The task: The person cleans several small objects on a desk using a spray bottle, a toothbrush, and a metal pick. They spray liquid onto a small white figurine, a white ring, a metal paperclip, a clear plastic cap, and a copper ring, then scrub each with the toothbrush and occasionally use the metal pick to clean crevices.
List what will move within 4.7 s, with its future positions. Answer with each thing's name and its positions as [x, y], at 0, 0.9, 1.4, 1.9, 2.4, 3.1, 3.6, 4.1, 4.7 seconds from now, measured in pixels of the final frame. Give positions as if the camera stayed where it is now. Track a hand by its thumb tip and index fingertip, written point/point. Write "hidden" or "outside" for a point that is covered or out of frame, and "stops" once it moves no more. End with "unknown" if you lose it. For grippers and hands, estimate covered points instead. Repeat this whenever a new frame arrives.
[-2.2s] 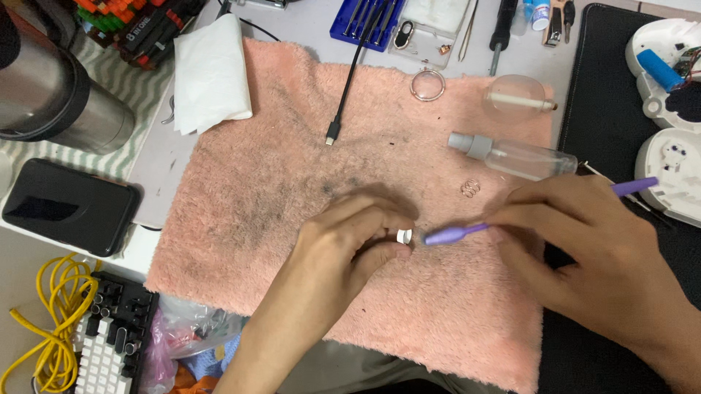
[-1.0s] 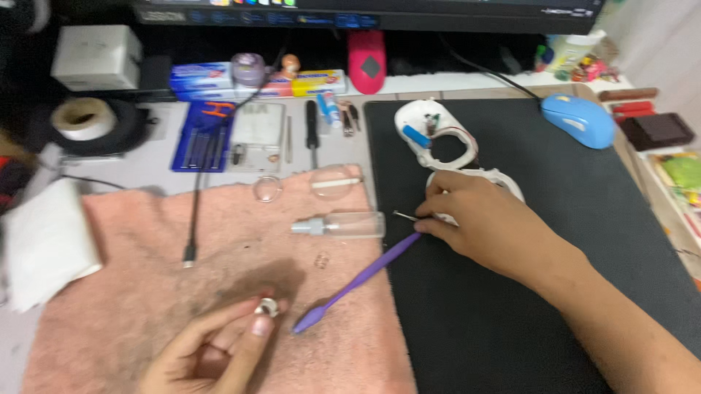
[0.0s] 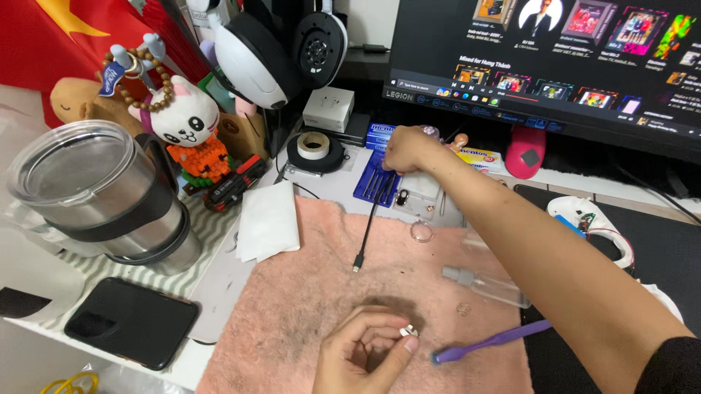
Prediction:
small white plastic ring: [409, 332] [413, 334] [423, 379] [415, 377] [416, 378] [417, 379] [420, 371] stops
thin metal pick screwdriver: hidden hidden [484, 385] [457, 390] outside [453, 393] outside [453, 386] outside
left hand: [417, 338]/[409, 324] [418, 353]/[400, 310] [426, 391]/[405, 346] [419, 389]/[406, 354] [420, 387]/[408, 360] [420, 387]/[410, 369] [421, 376]/[420, 369] [418, 377]/[418, 357] [421, 377]/[419, 364]
right hand: [383, 168]/[392, 171] [435, 149]/[425, 162] outside/[451, 372] [442, 380]/[445, 384] [439, 378]/[439, 382] [440, 386]/[438, 382] [443, 388]/[435, 380] [442, 379]/[435, 370] [441, 389]/[436, 382]

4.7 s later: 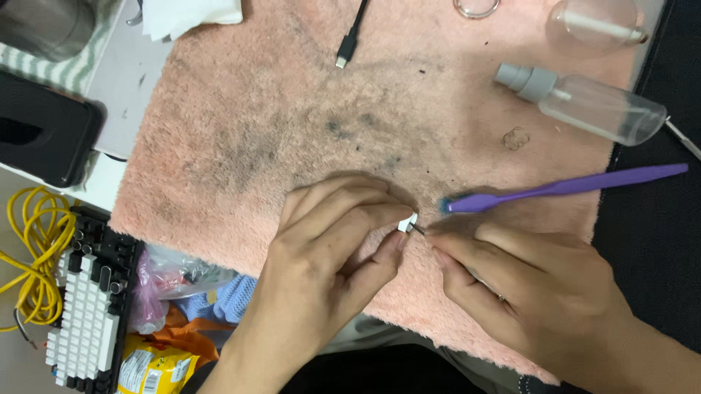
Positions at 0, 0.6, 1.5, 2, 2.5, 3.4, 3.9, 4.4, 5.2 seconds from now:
thin metal pick screwdriver: [462, 265] [462, 261] [461, 255] [466, 259] [471, 255] [474, 260] stops
left hand: [410, 236]/[412, 217] [409, 239]/[425, 208] [410, 240]/[420, 212] [413, 242]/[424, 211] [414, 243]/[425, 212] [414, 243]/[426, 213] [413, 245]/[427, 216] stops
right hand: [442, 249]/[436, 240] [446, 264]/[443, 255] [451, 259]/[453, 264] [452, 251]/[437, 239] [457, 246]/[445, 232] [457, 241]/[434, 234] [462, 238]/[437, 223] [455, 244]/[439, 232] [453, 252]/[436, 243]

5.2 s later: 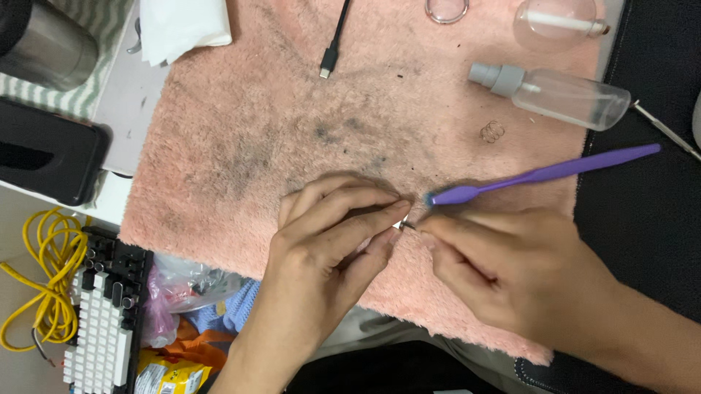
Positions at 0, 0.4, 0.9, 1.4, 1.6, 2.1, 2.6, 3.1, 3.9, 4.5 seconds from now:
small white plastic ring: [401, 222] [400, 223] [392, 226] [364, 242] [365, 240] [366, 239] [413, 274] [415, 286] [403, 247] [407, 253]
thin metal pick screwdriver: [455, 250] [456, 245] [478, 246] [498, 229] [502, 241] [492, 258] [546, 258] [528, 275] [502, 229] [481, 229]
left hand: [399, 235]/[412, 210] [398, 236]/[412, 211] [395, 237]/[400, 216] [377, 261]/[338, 252] [374, 260]/[341, 249] [366, 262]/[367, 229] [419, 300]/[388, 283] [422, 307]/[386, 295] [378, 251]/[436, 223] [388, 251]/[444, 238]
right hand: [437, 242]/[420, 233] [443, 234]/[422, 224] [454, 233]/[442, 231] [464, 217]/[471, 212] [461, 241]/[470, 226] [526, 315]/[484, 271] [600, 285]/[521, 263] [576, 308]/[498, 283] [443, 288]/[449, 273] [442, 282]/[433, 262]

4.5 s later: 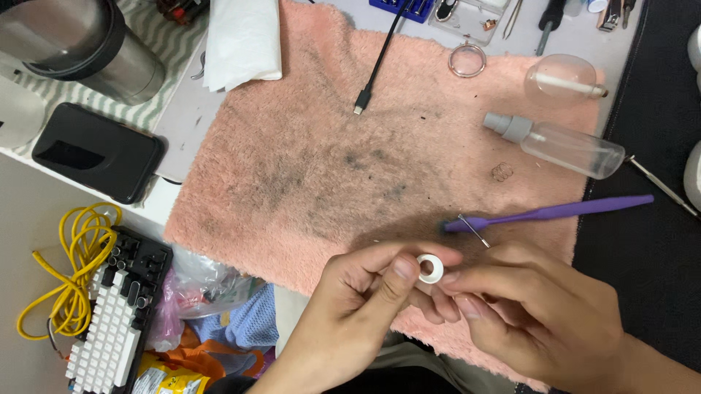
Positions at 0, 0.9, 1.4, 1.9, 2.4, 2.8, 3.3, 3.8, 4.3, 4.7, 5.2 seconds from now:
small white plastic ring: [429, 268] [426, 252] [441, 260] [445, 266] [444, 262] [441, 262] [437, 269] [442, 260] [439, 265] [441, 271] [442, 272]
thin metal pick screwdriver: [495, 254] [541, 248] [540, 290] [524, 286] [520, 288] [511, 286] [500, 289] [511, 284] [504, 287] [505, 278] [524, 256]
left hand: [414, 264]/[462, 259] [406, 247]/[450, 240] [424, 264]/[453, 242] [435, 280]/[450, 247] [424, 266]/[456, 249] [421, 262]/[460, 252] [419, 264]/[461, 259] [422, 258]/[462, 252] [419, 260]/[462, 265] [423, 263]/[466, 279] [425, 264]/[468, 270]
right hand: [457, 299]/[451, 279] [509, 277]/[528, 249] [551, 319]/[520, 276] [517, 292]/[499, 273] [505, 287]/[493, 274] [495, 284]/[473, 270] [486, 286]/[467, 283] [494, 279]/[475, 271] [488, 281]/[471, 276] [491, 275]/[478, 279] [520, 254]/[497, 251]

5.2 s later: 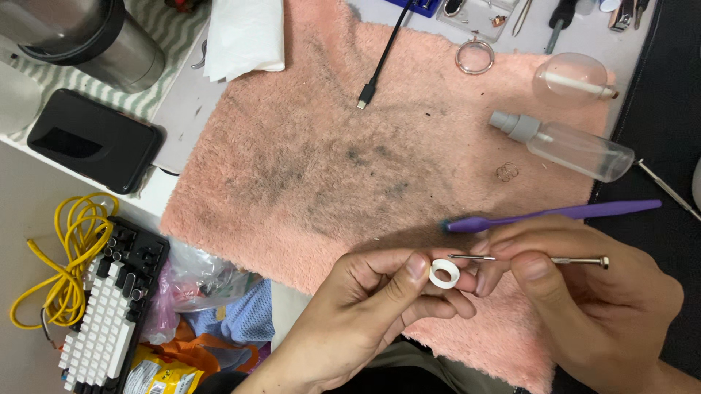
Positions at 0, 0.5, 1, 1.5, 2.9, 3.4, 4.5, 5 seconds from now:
small white plastic ring: [444, 274] [445, 276] [447, 273] hidden [409, 251] [399, 245] [420, 240] [426, 244]
purple toothbrush: [553, 214] [553, 214] [553, 214] [553, 214] [563, 221] [552, 225] [558, 235] [568, 233]
thin metal pick screwdriver: [528, 259] [533, 255] [564, 255] [538, 267] [504, 194] stops
left hand: [426, 265]/[470, 273] [425, 267]/[468, 265] [424, 268]/[465, 254] [369, 268]/[380, 214] [399, 278]/[384, 206] [393, 266]/[372, 185] [417, 262]/[393, 186] [420, 264]/[403, 185]
right hand: [524, 258]/[500, 254] [529, 245]/[512, 253] [576, 234]/[542, 251] [532, 265]/[494, 273] [565, 233]/[545, 219] [563, 241]/[552, 229] [556, 239]/[540, 229] [571, 231]/[560, 223]

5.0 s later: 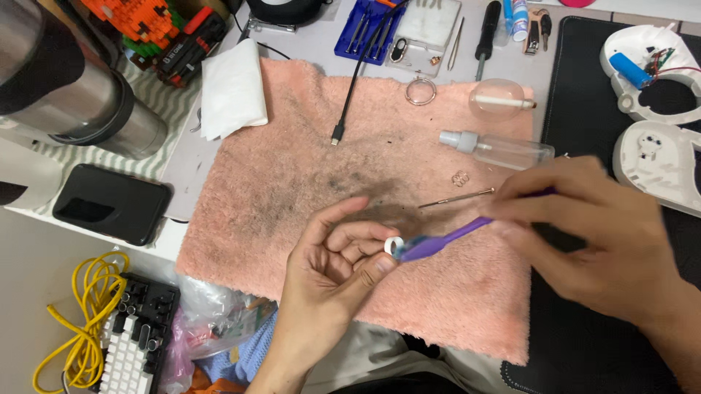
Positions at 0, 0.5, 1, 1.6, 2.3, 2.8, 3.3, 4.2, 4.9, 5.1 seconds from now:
small white plastic ring: [393, 246] [397, 248] [384, 262] [386, 259] [429, 276] [453, 279] [460, 282] [449, 289] [514, 185] [593, 153]
left hand: [391, 263]/[368, 203] [397, 267]/[388, 226] [393, 271]/[377, 220] [393, 267]/[374, 209] [430, 295]/[414, 237] [450, 299]/[437, 268] [455, 300]/[453, 274] [442, 286]/[442, 273] [425, 262]/[428, 251] [391, 228]/[389, 228]
right hand: [500, 218]/[490, 213] [489, 218]/[481, 215] [483, 230]/[471, 222] [469, 233]/[462, 220] [444, 286]/[436, 261] [459, 279]/[448, 267] [467, 285]/[451, 276] [455, 310]/[437, 283] [519, 205]/[511, 173] [596, 166]/[588, 139]

